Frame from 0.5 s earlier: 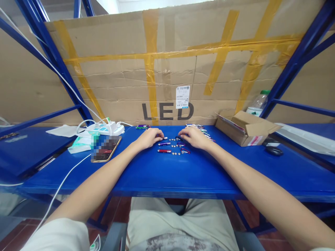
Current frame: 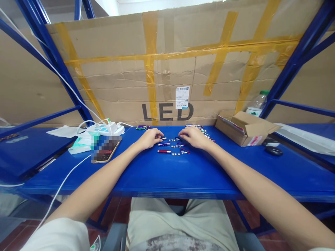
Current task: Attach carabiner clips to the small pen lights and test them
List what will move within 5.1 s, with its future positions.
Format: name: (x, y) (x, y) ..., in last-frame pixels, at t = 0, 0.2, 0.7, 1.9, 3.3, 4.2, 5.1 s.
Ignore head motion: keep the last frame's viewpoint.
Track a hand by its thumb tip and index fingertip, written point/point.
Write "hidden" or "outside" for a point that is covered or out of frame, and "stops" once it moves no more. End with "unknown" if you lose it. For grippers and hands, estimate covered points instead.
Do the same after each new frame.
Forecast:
red pen light barrel: (164, 151) (164, 151) (164, 151) (166, 151) (166, 133) (167, 137) (166, 136)
silver button battery: (173, 153) (173, 153) (173, 153) (173, 153) (173, 154) (173, 155) (176, 140)
left hand: (162, 140)/(163, 137) (162, 140)/(163, 137) (160, 135)/(158, 137) (170, 157)/(167, 152) (171, 135)/(167, 131) stops
right hand: (181, 135)/(178, 138) (182, 136)/(179, 138) (185, 134)/(186, 135) (185, 136)/(185, 138) (174, 157)/(174, 154) (173, 156)/(174, 156) (175, 140)/(178, 140)

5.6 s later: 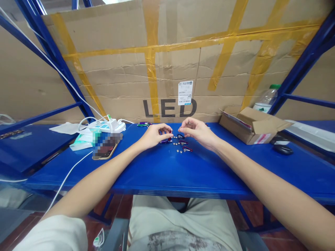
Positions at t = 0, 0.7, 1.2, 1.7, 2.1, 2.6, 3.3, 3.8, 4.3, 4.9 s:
silver button battery: (179, 130) (175, 135) (175, 136) (174, 136) (174, 136) hidden hidden hidden hidden hidden
right hand: (179, 130)/(183, 128) (176, 136)/(176, 122) (175, 137)/(174, 122) (175, 138)/(173, 124) (175, 137)/(173, 125) (182, 124)/(182, 124) (176, 152)/(178, 152) (176, 154)/(181, 153) (174, 150)/(177, 153) (179, 153)/(176, 150)

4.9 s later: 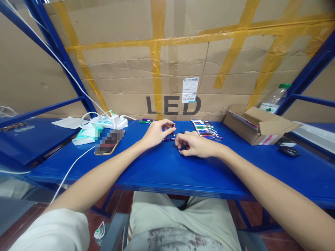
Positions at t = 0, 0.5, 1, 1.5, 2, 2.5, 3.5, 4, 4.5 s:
red pen light barrel: (173, 128) (173, 128) (177, 135) (177, 136) (177, 136) (173, 129) stops
silver button battery: (180, 150) (181, 151) (187, 132) (184, 134) (183, 135) hidden hidden hidden hidden
left hand: (176, 129)/(175, 127) (176, 129)/(174, 127) (183, 139)/(183, 136) (183, 140)/(183, 137) (183, 140)/(183, 138) (177, 129)/(177, 127) stops
right hand: (182, 151)/(179, 148) (183, 151)/(181, 145) (187, 133)/(190, 121) (184, 136)/(185, 122) (183, 137)/(184, 122) (185, 145)/(183, 143) (183, 151)/(186, 153) (185, 159)/(186, 156) (182, 157)/(184, 156)

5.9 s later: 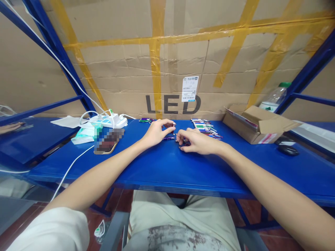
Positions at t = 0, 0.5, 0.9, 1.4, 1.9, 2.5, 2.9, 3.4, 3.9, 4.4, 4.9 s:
red pen light barrel: (172, 126) (173, 127) (173, 128) (177, 135) (177, 136) (177, 135) (177, 132) (175, 132) (175, 133) (175, 134) (176, 136)
small silver LED head: hidden hidden hidden hidden hidden hidden (187, 148) (187, 147) (186, 144) (184, 141) (184, 126)
silver button battery: (180, 146) (180, 146) (185, 139) (183, 134) (181, 135) (180, 135) hidden hidden hidden hidden hidden
left hand: (175, 128)/(175, 126) (175, 129)/(175, 128) (176, 130)/(177, 128) (183, 139)/(182, 138) (184, 141)/(180, 138) (183, 141)/(178, 137) (181, 136)/(180, 131) (180, 133)/(176, 130) (180, 133)/(174, 129) (180, 133)/(176, 128) (182, 135)/(179, 130)
right hand: (183, 148)/(180, 143) (182, 148)/(179, 145) (187, 140)/(184, 133) (184, 137)/(183, 121) (183, 137)/(179, 120) (181, 136)/(178, 120) (187, 127)/(185, 124) (190, 144)/(191, 146) (189, 149)/(188, 148) (186, 140)/(187, 140) (186, 126)/(186, 126)

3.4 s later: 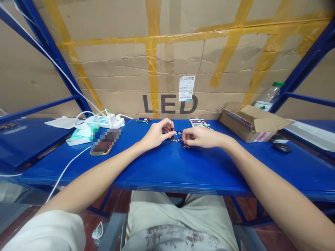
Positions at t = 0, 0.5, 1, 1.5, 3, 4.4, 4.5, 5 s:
small silver LED head: (184, 146) (183, 143) (181, 140) (181, 126) (178, 130) (176, 130) (176, 130) (177, 127)
right hand: (187, 144)/(188, 145) (186, 148)/(186, 147) (183, 139)/(185, 140) (183, 125)/(183, 125) (180, 128)/(179, 130) (176, 130)/(178, 130) (175, 130)/(178, 129) (178, 127)/(178, 129)

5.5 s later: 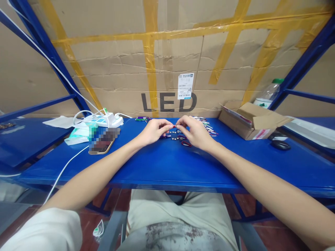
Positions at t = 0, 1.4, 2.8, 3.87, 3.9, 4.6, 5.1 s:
red pen cap with clip: (186, 144) (186, 144) (178, 128) (180, 122) stops
left hand: (175, 126)/(174, 129) (171, 127)/(174, 126) (176, 125)/(176, 130) (174, 124)/(175, 123) (174, 124)/(175, 123) (175, 126)/(176, 125) (173, 124)/(173, 122)
right hand: (176, 126)/(177, 128) (180, 137)/(185, 137) (178, 132)/(179, 132) (180, 124)/(178, 124) stops

